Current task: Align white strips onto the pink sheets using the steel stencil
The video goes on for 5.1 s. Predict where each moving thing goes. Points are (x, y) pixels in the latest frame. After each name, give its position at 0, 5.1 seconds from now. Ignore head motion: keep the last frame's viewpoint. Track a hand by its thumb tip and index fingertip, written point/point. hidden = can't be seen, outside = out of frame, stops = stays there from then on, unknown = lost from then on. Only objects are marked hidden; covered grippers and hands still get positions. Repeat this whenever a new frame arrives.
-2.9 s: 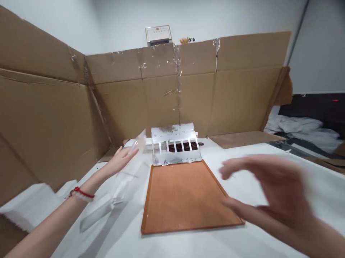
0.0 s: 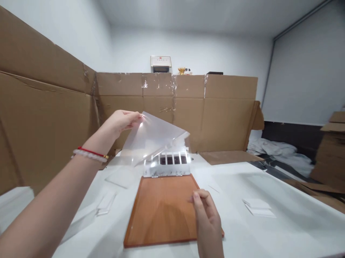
translucent plastic sheet: (153, 140) (164, 205)
left hand: (143, 113)/(141, 115) (151, 184)/(147, 183)
right hand: (195, 192)/(192, 202) (192, 183)/(191, 177)

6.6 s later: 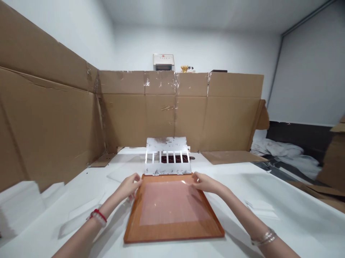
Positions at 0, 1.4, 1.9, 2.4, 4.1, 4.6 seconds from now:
left hand: (147, 182)/(145, 179) (155, 200)/(157, 191) (154, 201)/(156, 191) (155, 198)/(156, 189) (147, 202)/(151, 190) (147, 204)/(150, 191)
right hand: (187, 183)/(187, 179) (168, 197)/(165, 188) unknown

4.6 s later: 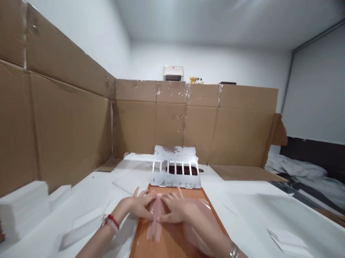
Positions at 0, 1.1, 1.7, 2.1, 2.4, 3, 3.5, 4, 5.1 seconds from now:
translucent plastic sheet: (178, 217) (178, 212) (178, 211) (178, 208) (176, 207) (177, 211) stops
left hand: (154, 215)/(157, 201) (155, 218)/(161, 193) (150, 215)/(160, 194) (149, 226)/(163, 200) (153, 230)/(162, 202) (152, 232)/(161, 201) (153, 229)/(162, 202) (152, 228)/(161, 206) (153, 229)/(161, 206)

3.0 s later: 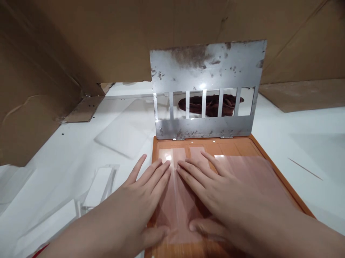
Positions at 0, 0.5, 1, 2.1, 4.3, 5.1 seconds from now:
translucent plastic sheet: (208, 193) (209, 193) (208, 193) (208, 193) (213, 190) (218, 189)
left hand: (167, 229)/(174, 171) (168, 225)/(174, 172) (166, 226)/(174, 178) (167, 227)/(173, 178) unknown
right hand: (185, 222)/(177, 171) (187, 222)/(181, 171) (188, 224)/(182, 172) (187, 219)/(184, 170) (250, 191)/(228, 160) (248, 199)/(239, 156)

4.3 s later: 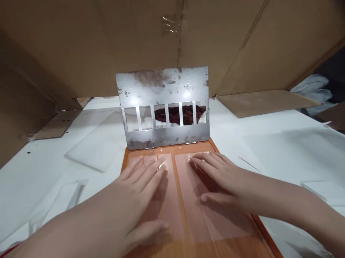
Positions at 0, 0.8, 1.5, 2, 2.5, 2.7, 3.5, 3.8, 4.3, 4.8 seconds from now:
translucent plastic sheet: (175, 195) (181, 193) (182, 194) (182, 192) (183, 194) (183, 193) (183, 194) (183, 193) (182, 194) (182, 188)
right hand: (203, 192)/(189, 165) (205, 199)/(199, 161) (238, 223)/(207, 184) (235, 218)/(206, 182) (229, 221)/(205, 179) (228, 222)/(205, 182) (231, 220)/(206, 183) (236, 213)/(208, 184) (235, 215)/(209, 187) (227, 198)/(207, 169)

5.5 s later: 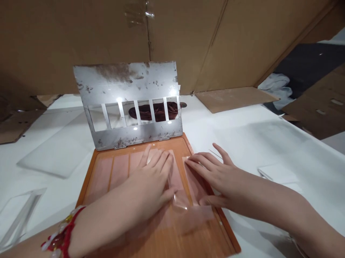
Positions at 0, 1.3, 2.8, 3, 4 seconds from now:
left hand: (178, 186)/(177, 164) (174, 199)/(171, 167) (175, 196)/(170, 166) stops
right hand: (198, 194)/(184, 169) (188, 179)/(178, 158) (188, 172)/(176, 155) (188, 172)/(175, 156) (188, 171)/(177, 155)

